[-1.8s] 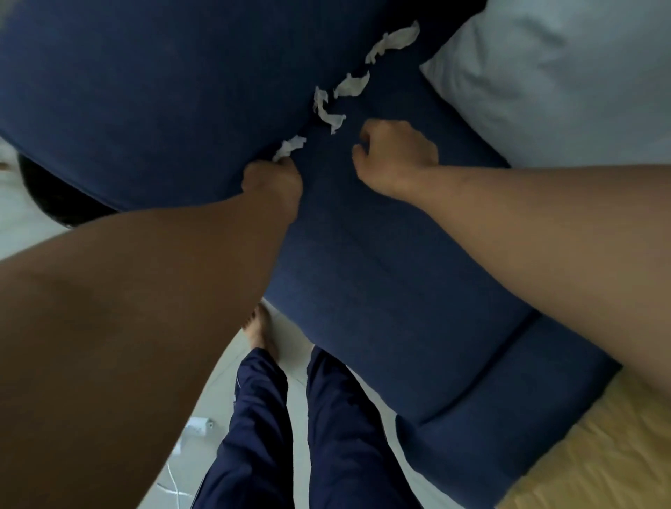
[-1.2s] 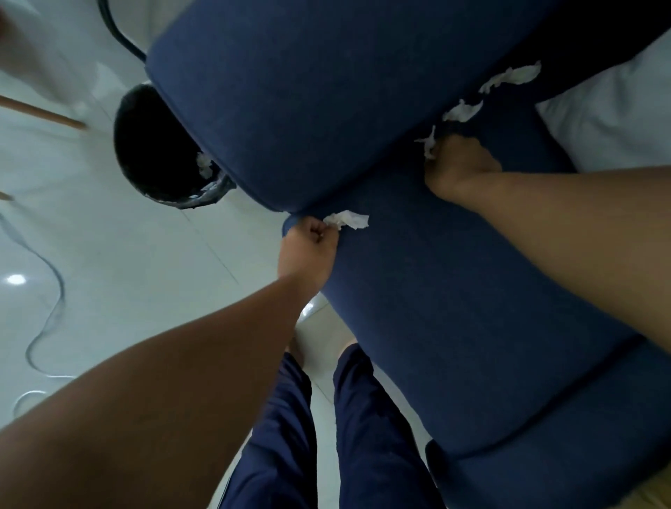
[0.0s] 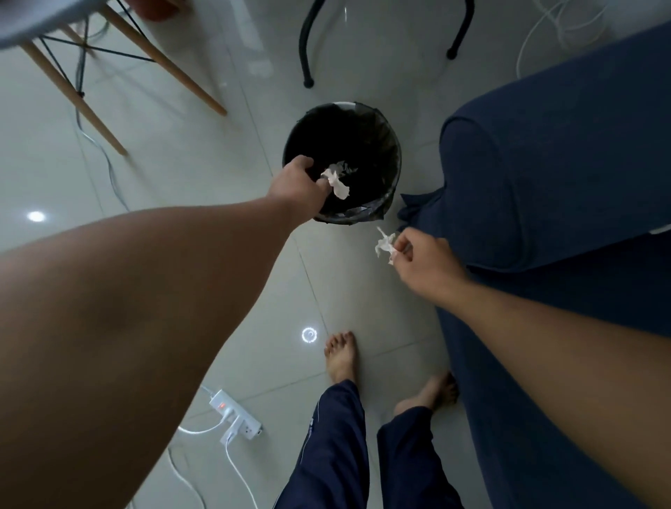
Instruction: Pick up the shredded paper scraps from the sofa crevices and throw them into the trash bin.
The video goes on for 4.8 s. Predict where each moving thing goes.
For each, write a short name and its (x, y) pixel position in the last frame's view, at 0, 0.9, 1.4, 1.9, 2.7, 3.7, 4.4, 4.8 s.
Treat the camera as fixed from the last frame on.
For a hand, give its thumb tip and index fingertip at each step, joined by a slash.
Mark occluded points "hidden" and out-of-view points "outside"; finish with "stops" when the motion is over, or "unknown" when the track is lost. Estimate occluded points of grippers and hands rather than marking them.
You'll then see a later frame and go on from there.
white paper scrap: (661, 229) (661, 229) (661, 229) (661, 229) (661, 229) (666, 256) (639, 265) outside
left hand: (321, 176)/(309, 158) (294, 227)/(284, 203) (376, 264)/(364, 242) (522, 317)/(513, 312) outside (668, 259)/(644, 255) (631, 267)/(624, 269) outside
right hand: (396, 253)/(397, 256) (366, 233)/(377, 213) (467, 291)/(466, 286) (664, 338)/(653, 324) outside outside outside outside

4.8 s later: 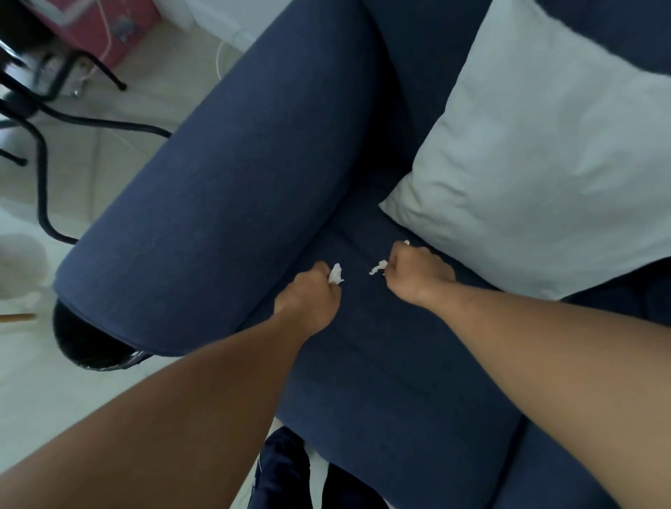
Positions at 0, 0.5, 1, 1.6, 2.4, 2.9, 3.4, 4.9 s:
white paper scrap: (335, 274) (301, 330) (175, 404) (43, 375) hidden hidden hidden hidden
white paper scrap: (380, 268) (357, 303) (235, 380) (147, 416) (16, 361) outside hidden hidden
left hand: (331, 279)/(326, 283) (297, 330)/(289, 343) (168, 413)/(170, 413) (32, 380)/(40, 383) outside outside (18, 431)/(28, 408) (393, 307)/(383, 298)
right hand: (392, 263)/(395, 265) (369, 295)/(374, 300) (238, 369)/(251, 372) (151, 404)/(159, 407) (28, 349)/(29, 349) (45, 371)/(50, 341) (106, 399)/(127, 377) (519, 346)/(524, 315)

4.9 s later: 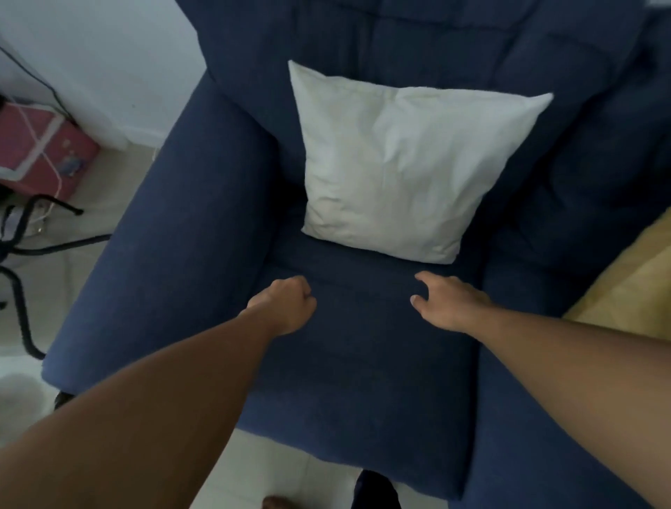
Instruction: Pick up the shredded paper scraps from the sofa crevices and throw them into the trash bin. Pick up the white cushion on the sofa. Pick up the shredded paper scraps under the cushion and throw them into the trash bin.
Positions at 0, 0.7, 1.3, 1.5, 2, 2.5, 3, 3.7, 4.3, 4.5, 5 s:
white cushion: (398, 166) (398, 166) (388, 193) (377, 215) (363, 320) (358, 330) stops
white paper scrap: hidden hidden hidden hidden (342, 206) (342, 206) (341, 209) (341, 212) (327, 212) (323, 215) (277, 257)
left hand: (312, 297)/(308, 295) (375, 168)/(369, 136) (362, 201)/(353, 153) (350, 237)/(339, 210) (313, 379)/(328, 349) (330, 301)/(317, 303) (347, 218)/(348, 206) (332, 222)/(330, 223) (321, 220)/(317, 224) (315, 219)/(312, 224) (272, 264)/(269, 274)
right hand: (413, 292)/(417, 270) (476, 265)/(486, 240) (515, 122)/(532, 120) (484, 120)/(505, 124) (399, 259)/(425, 242) (386, 287)/(408, 268) (388, 289)/(407, 271) (362, 228)/(361, 219) (370, 220)/(371, 222) (371, 217)/(375, 221) (357, 231)/(363, 236)

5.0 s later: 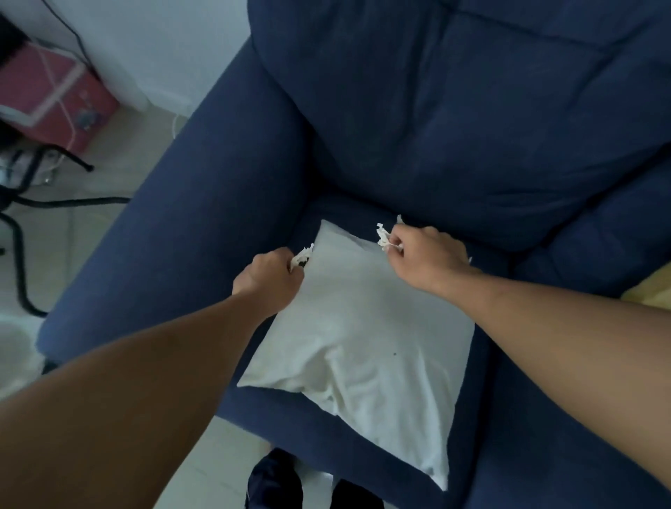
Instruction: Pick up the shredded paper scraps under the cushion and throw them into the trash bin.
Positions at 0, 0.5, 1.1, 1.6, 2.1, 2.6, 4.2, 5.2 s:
white paper scrap: (302, 256) (212, 374) (22, 456) outside hidden hidden hidden hidden
crumpled white paper shreds: (387, 237) (278, 292) (166, 445) (77, 435) outside hidden hidden hidden
tiny white paper scrap: hidden hidden hidden (189, 428) (189, 428) (189, 428) (227, 408) (42, 399)
left hand: (295, 263)/(290, 272) (206, 383)/(206, 393) (27, 461)/(32, 470) outside/(2, 432) outside (72, 474)/(72, 459) (203, 480)/(202, 472) (40, 496)/(46, 477)
right hand: (393, 243)/(397, 248) (281, 294)/(291, 299) (172, 445)/(180, 446) (85, 435)/(88, 437) (7, 408)/outside (138, 421)/(144, 404) (234, 406)/(234, 404) (52, 392)/(51, 389)

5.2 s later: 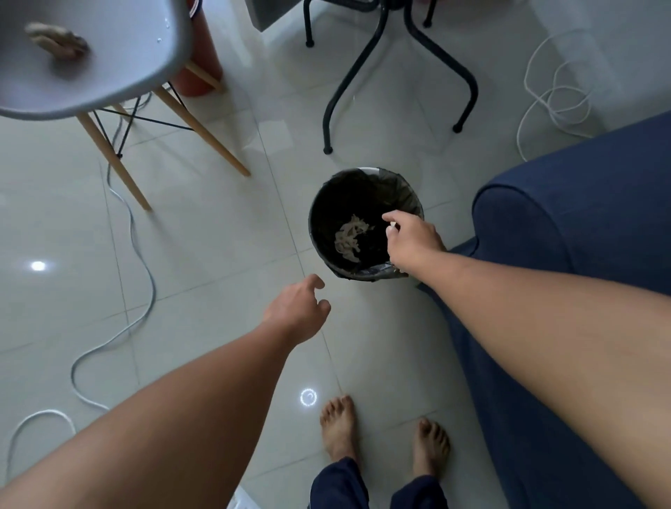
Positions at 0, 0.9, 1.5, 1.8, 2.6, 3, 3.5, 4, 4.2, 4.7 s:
left hand: (320, 297)/(319, 282) (600, 281)/(580, 273) outside outside outside outside outside outside outside outside
right hand: (393, 223)/(382, 217) outside outside outside outside outside outside outside outside outside

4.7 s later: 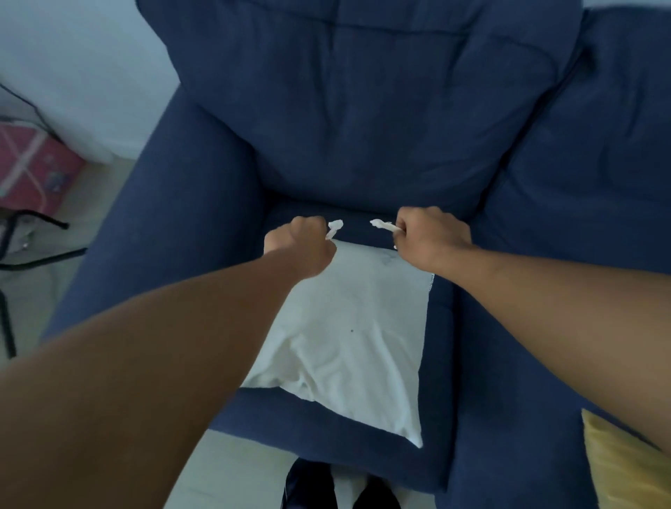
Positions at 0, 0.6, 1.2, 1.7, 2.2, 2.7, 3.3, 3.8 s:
twisted white paper strip: (333, 228) (193, 338) (87, 482) outside (27, 468) hidden hidden hidden
twisted white paper strip: (385, 226) (277, 278) (141, 437) (85, 479) (57, 455) outside hidden hidden
left hand: (322, 236)/(319, 234) (180, 356)/(181, 356) outside/(81, 501) outside outside outside outside outside/(65, 493)
right hand: (403, 227)/(403, 234) (296, 275)/(299, 280) (153, 432)/(162, 433) (94, 475)/(103, 477) (68, 453)/(74, 454) (5, 462)/(12, 447) (57, 494)/(70, 466) (115, 478)/(138, 445)

